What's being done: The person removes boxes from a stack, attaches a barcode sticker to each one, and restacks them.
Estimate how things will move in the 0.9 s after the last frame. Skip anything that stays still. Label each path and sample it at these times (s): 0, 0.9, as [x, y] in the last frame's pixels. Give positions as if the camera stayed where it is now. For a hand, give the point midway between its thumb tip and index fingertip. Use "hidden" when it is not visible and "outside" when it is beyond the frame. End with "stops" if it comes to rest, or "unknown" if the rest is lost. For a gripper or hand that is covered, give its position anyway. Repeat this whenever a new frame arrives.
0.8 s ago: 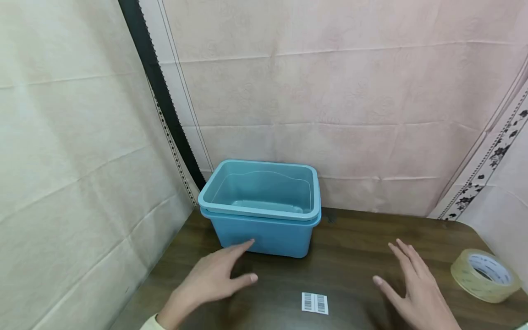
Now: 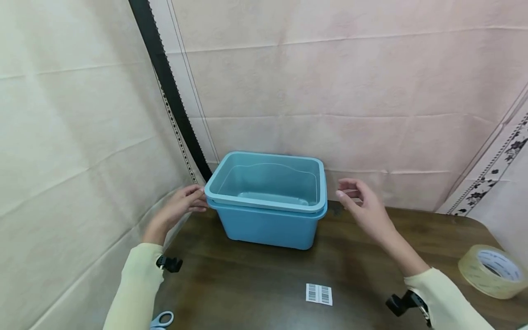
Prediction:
right hand: [336, 188] [314, 188]

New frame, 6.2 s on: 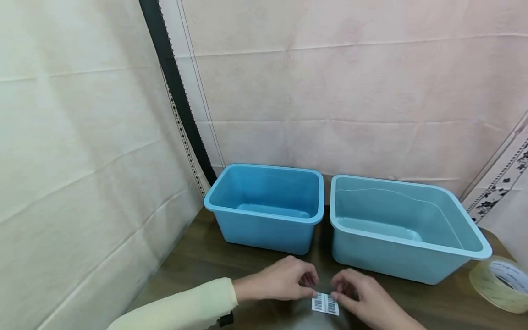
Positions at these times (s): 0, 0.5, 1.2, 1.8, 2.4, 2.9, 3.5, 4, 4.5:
barcode sticker: [318, 303] [320, 309] [322, 304] [320, 302] [323, 279] [327, 270] [327, 272] [326, 273] [314, 268]
barcode sticker: [332, 305] [333, 305] [332, 301] [333, 302] [330, 290] [335, 272] [336, 274] [335, 276] [343, 280]
white sticker backing paper: [325, 303] [326, 307] [327, 303] [326, 302] [326, 285] [331, 272] [331, 274] [331, 275] [336, 278]
left hand: [314, 290] [315, 302] [318, 305] [316, 301] [316, 275] [324, 269] [325, 269] [323, 270] [310, 265]
right hand: [330, 289] [327, 307] [324, 302] [325, 302] [324, 286] [326, 267] [326, 269] [326, 270] [338, 277]

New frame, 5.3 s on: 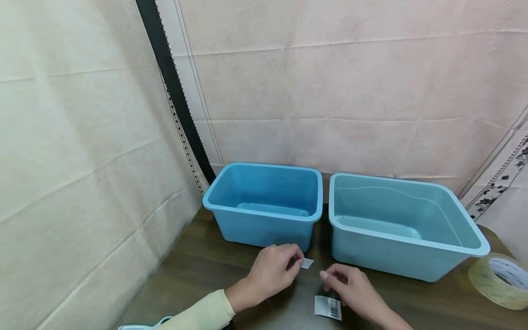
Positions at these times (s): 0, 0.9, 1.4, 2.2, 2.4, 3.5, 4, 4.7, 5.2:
barcode sticker: [307, 263] [307, 265] [288, 256] [254, 229] [255, 227] stops
left hand: [302, 261] [299, 260] [283, 251] [251, 228] [250, 226] [245, 225] [249, 229] [324, 300] [325, 306]
right hand: [319, 277] [310, 269] [292, 257] [256, 230] [257, 228] [259, 231] [284, 243] [333, 304] [334, 306]

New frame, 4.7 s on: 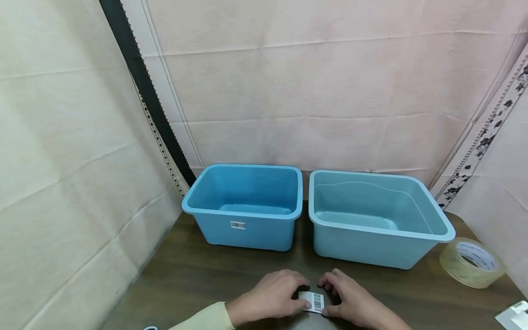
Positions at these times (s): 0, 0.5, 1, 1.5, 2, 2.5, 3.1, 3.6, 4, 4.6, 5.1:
barcode sticker: [318, 303] [317, 301] [317, 284] [314, 263] [312, 267] [313, 266] [310, 263] [309, 266] [309, 267] [319, 269] [313, 272]
white sticker backing paper: [312, 302] [312, 300] [310, 280] [305, 262] [304, 264] [305, 264] [304, 261] [303, 263] [303, 264] [295, 286] [291, 307]
left hand: [308, 296] [308, 301] [309, 283] [308, 268] [306, 268] [305, 264] [304, 264] [305, 266] [303, 266] [289, 284] [292, 286]
right hand: [316, 299] [317, 301] [318, 285] [314, 263] [310, 262] [311, 263] [309, 262] [306, 265] [310, 266] [322, 269] [317, 274]

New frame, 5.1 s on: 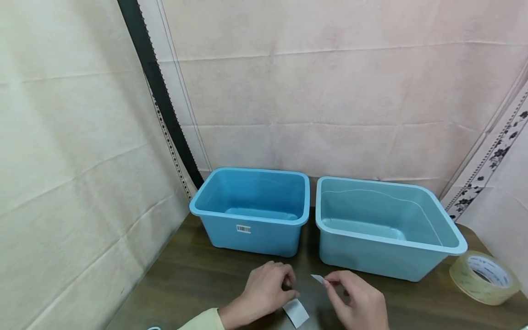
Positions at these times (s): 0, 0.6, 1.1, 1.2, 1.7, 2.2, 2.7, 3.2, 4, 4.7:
barcode sticker: [318, 279] [336, 271] [361, 268] [364, 267] [378, 257] [381, 253] stops
left hand: [296, 292] [329, 267] [353, 263] [358, 263] [372, 257] [374, 257] [370, 255] [369, 256] [318, 235] [193, 177]
right hand: [322, 281] [337, 281] [369, 264] [371, 264] [384, 257] [387, 256] [389, 255] [397, 253] [433, 251] [460, 222]

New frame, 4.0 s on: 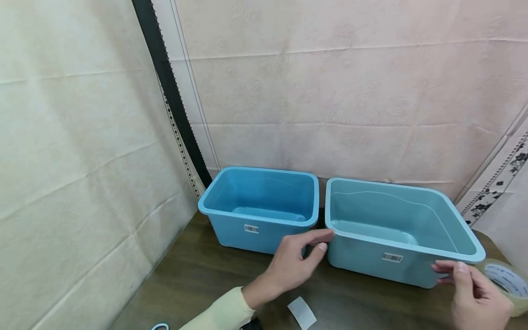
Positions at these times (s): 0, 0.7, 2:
left hand: [328, 238] [202, 175] [210, 190]
right hand: [448, 258] [477, 229] [466, 233]

